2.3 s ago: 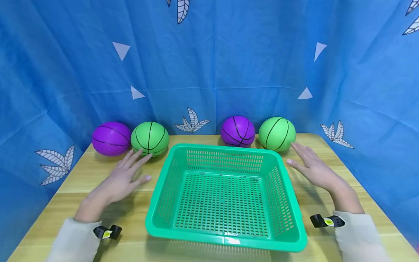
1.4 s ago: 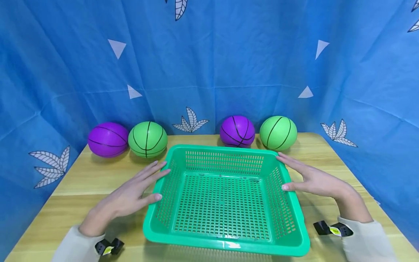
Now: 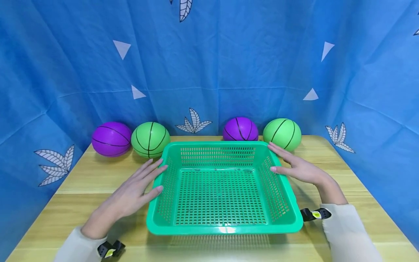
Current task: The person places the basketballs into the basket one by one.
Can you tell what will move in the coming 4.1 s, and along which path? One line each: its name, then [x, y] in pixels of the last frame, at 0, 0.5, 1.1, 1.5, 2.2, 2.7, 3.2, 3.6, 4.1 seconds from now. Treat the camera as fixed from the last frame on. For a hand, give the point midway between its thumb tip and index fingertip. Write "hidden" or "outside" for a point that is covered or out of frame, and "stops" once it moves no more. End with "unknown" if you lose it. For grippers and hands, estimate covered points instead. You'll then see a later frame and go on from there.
green basketball: [282, 135] [282, 135] [282, 135] [282, 135] [277, 137] [278, 137] [285, 132] [287, 124] [275, 120]
right hand: [271, 155] [279, 147] [287, 135] [285, 131] [277, 132] [277, 133] [286, 128] [288, 121] [277, 119]

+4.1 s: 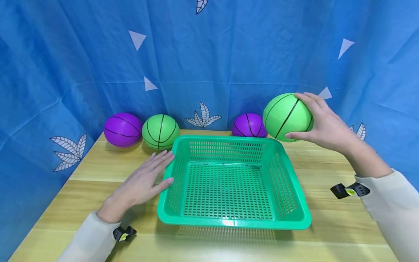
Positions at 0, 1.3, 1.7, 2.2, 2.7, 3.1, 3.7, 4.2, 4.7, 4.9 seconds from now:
green basketball: [288, 117] [212, 152] [205, 158] [204, 160] [200, 165] [199, 165] [199, 165] [204, 166] stops
right hand: [291, 116] [213, 150] [205, 155] [204, 157] [200, 162] [200, 162] [200, 161] [205, 148] [223, 132] [230, 129]

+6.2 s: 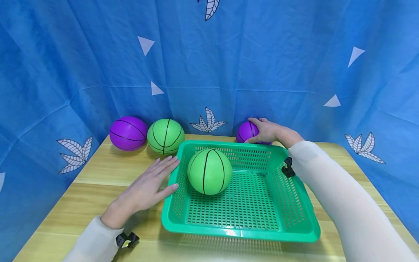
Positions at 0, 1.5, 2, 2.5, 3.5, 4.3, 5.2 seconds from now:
purple basketball: [253, 133] [260, 124] [260, 133] [260, 154] [257, 192] [248, 201] [247, 202]
right hand: [248, 130] [258, 121] [259, 131] [259, 153] [254, 190] [244, 204] [246, 203]

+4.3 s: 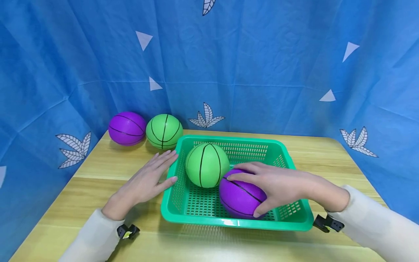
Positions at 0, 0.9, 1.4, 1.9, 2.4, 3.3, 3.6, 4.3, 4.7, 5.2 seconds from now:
right hand: [241, 196] [243, 195] [241, 190] [240, 181] [265, 161] [280, 170] [283, 170] stops

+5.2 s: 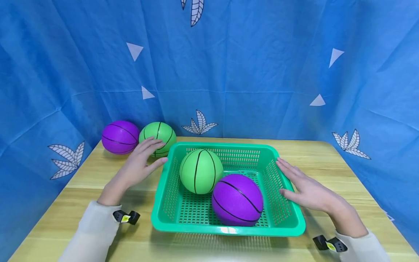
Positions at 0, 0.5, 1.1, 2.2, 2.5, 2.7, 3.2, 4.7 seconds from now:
green basketball: [158, 139] [158, 139] [158, 139] [161, 140] [160, 140] [159, 140] [158, 137] [161, 113]
left hand: [168, 151] [161, 138] [156, 133] [161, 141] [159, 143] [158, 142] [156, 140] [155, 122]

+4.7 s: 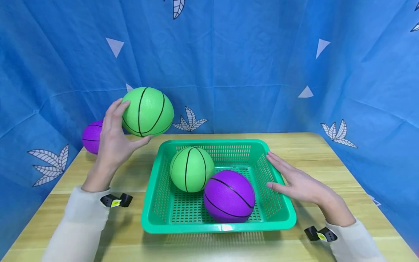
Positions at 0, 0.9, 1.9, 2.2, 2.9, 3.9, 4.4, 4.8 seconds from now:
green basketball: [147, 112] [202, 125] [247, 150] [248, 150] [247, 153] [246, 159] stops
left hand: [142, 122] [197, 131] [245, 144] [249, 143] [255, 152] [257, 154] stops

